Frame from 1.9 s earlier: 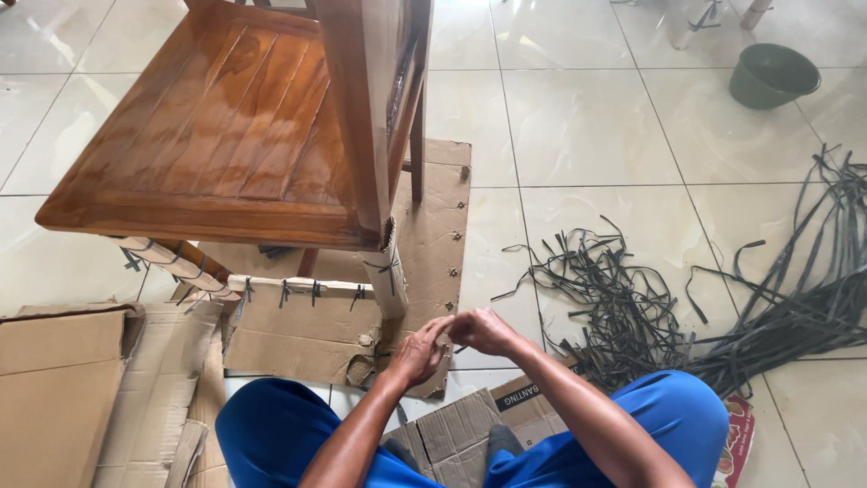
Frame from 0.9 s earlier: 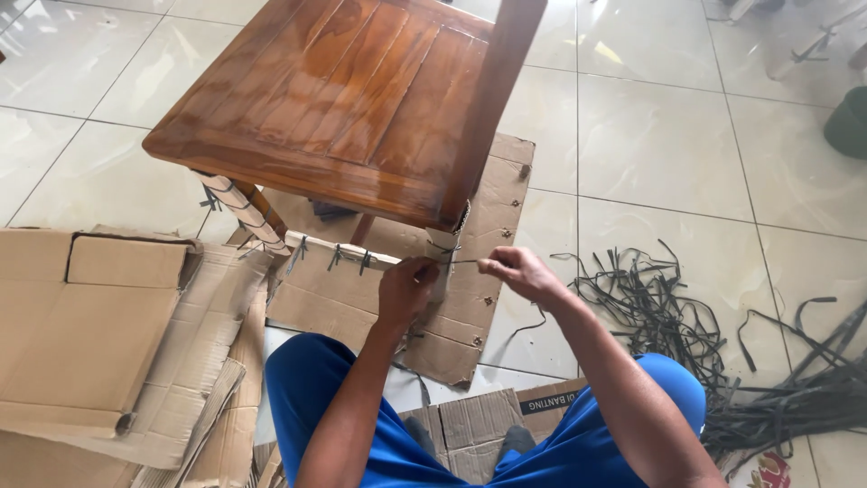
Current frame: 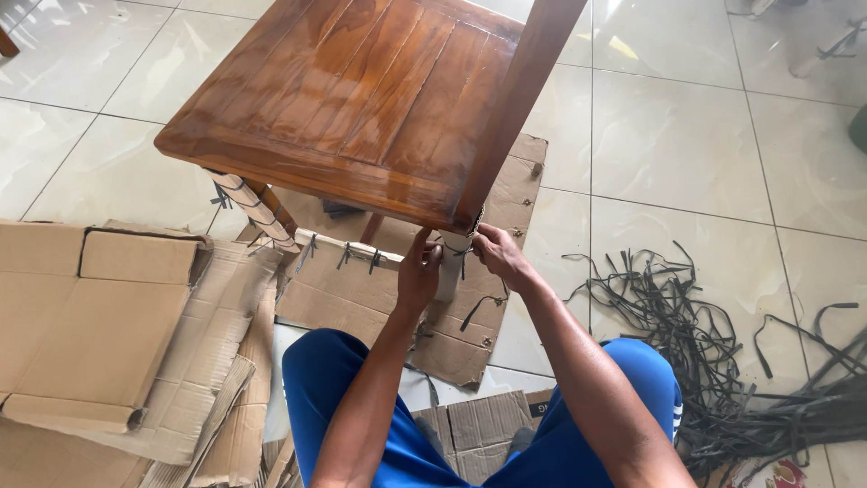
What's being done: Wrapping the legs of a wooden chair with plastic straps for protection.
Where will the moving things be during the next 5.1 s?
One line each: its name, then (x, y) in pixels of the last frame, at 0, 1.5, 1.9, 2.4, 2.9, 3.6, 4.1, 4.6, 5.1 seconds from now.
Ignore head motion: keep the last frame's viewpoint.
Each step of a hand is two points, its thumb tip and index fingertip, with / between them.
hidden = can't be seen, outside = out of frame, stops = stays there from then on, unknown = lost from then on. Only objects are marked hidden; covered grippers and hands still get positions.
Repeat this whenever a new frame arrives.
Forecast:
black plastic strap: (473, 245) (459, 276) (444, 276) hidden hidden (449, 269) (455, 256) stops
left hand: (435, 251)/(431, 224) (441, 271)/(443, 264) (437, 277)/(440, 269) (441, 295)/(440, 288) (448, 295)/(441, 277) (451, 290)/(439, 250) (451, 282)/(444, 246) (448, 280)/(445, 248) (441, 266)/(441, 250)
right hand: (473, 234)/(468, 240) (470, 307)/(468, 310) (435, 305)/(436, 300) (408, 275)/(416, 274) (418, 256)/(422, 255) (459, 287)/(455, 281) (478, 235)/(458, 203) (474, 245)/(469, 243) (478, 248)/(479, 249)

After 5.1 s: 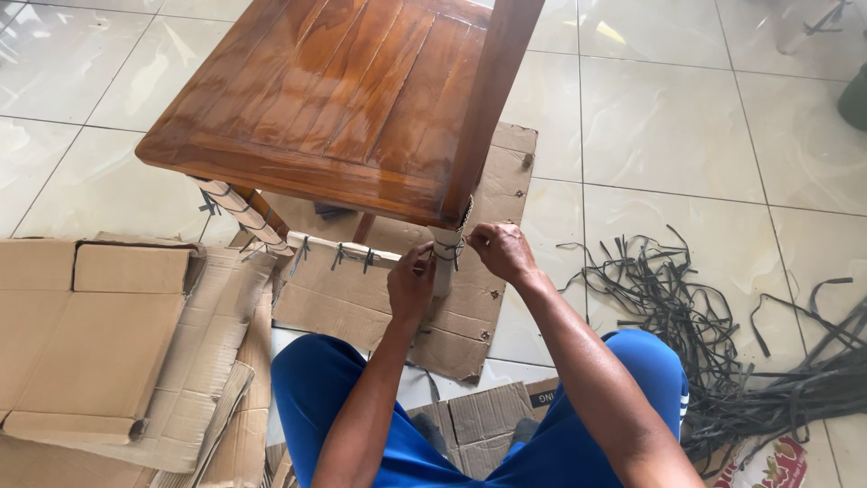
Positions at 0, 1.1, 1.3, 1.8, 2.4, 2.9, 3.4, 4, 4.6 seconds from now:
left hand: (434, 260)/(433, 244) (452, 262)/(449, 262) (434, 256)/(434, 258) (438, 258)/(438, 260) (452, 266)/(444, 269) stops
right hand: (471, 240)/(472, 241) (471, 260)/(472, 257) (480, 265)/(478, 261) (469, 280)/(468, 276) (451, 288)/(454, 289) (456, 262)/(459, 264) (457, 275)/(453, 263) (460, 270)/(455, 261) (456, 267)/(456, 265)

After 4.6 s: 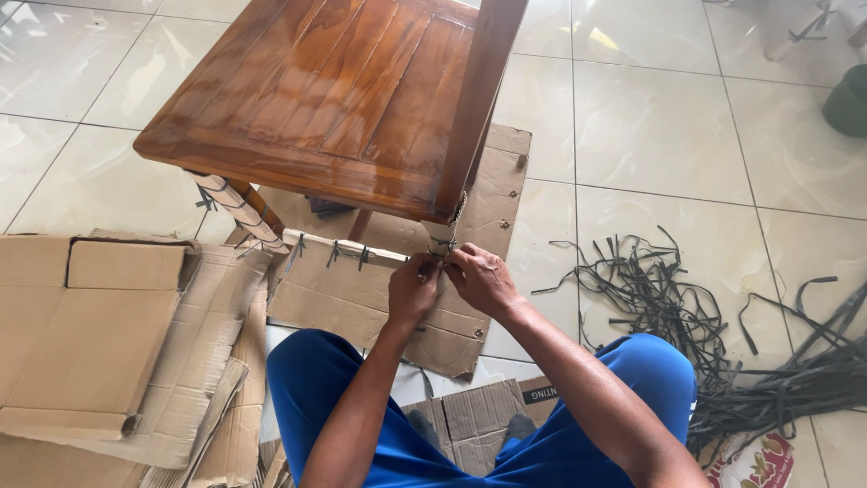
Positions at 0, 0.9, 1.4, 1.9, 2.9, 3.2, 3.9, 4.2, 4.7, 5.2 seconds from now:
left hand: (442, 265)/(438, 266) (440, 260)/(435, 263) (439, 264)/(435, 263) (447, 273)/(441, 272) (438, 282)/(434, 282) (429, 275)/(428, 275) (429, 276)/(446, 262) (436, 275)/(441, 271) (440, 268)/(439, 267) (432, 273)/(442, 260)

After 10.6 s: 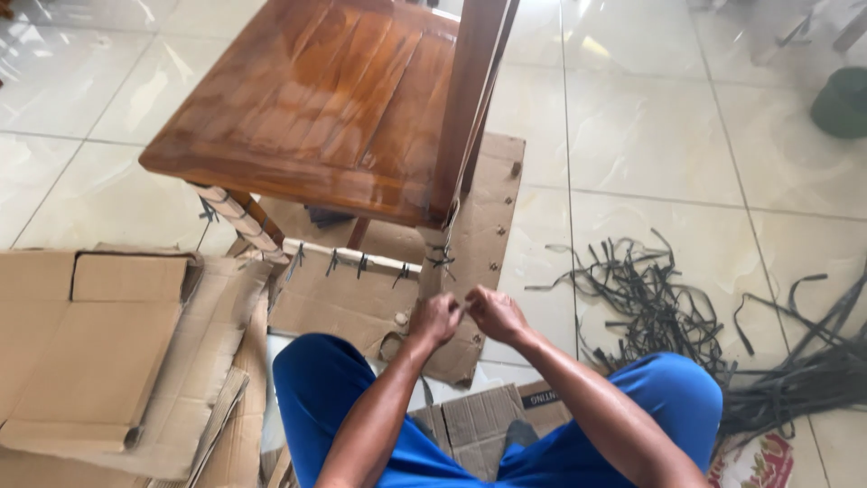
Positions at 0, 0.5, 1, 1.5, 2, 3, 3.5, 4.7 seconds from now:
black plastic strap: (559, 279) (559, 279) (559, 279) (559, 279) (563, 294) (506, 310) (475, 295) (454, 249)
left hand: (459, 313)/(456, 312) (471, 370)/(469, 364) (467, 376)/(463, 369) (462, 380)/(460, 370) (459, 377)/(452, 375) (477, 324)/(482, 327) (467, 300)/(469, 300) (414, 256)/(414, 234)
right hand: (473, 309)/(469, 300) (521, 337)/(520, 327) (573, 332)/(578, 317) (556, 303)/(566, 278) (554, 316)/(560, 299) (535, 313)/(539, 322) (480, 294)/(470, 281) (441, 239)/(440, 247)

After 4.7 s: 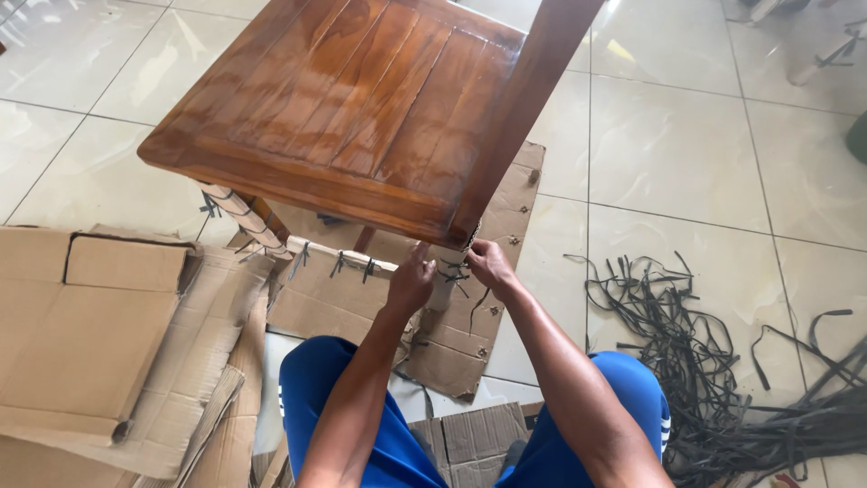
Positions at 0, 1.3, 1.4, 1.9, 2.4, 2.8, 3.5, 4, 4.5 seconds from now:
black plastic strap: (470, 258) (454, 266) (456, 268) (447, 274) (449, 277) (457, 281) (453, 279) (444, 293) (442, 292)
left hand: (429, 264)/(430, 240) (424, 277)/(427, 276) (423, 279)/(426, 277) (423, 286)/(434, 267) (428, 287)/(436, 275) (428, 287)/(430, 284) (442, 300)/(441, 293) (445, 303)/(443, 298) (446, 301)/(444, 301)
right hand: (458, 247)/(456, 256) (463, 267)/(462, 268) (466, 269)/(465, 269) (472, 283)/(460, 266) (470, 291)/(465, 285) (463, 308)/(464, 308) (467, 307)/(467, 308) (455, 327)/(457, 324) (447, 334)/(451, 331)

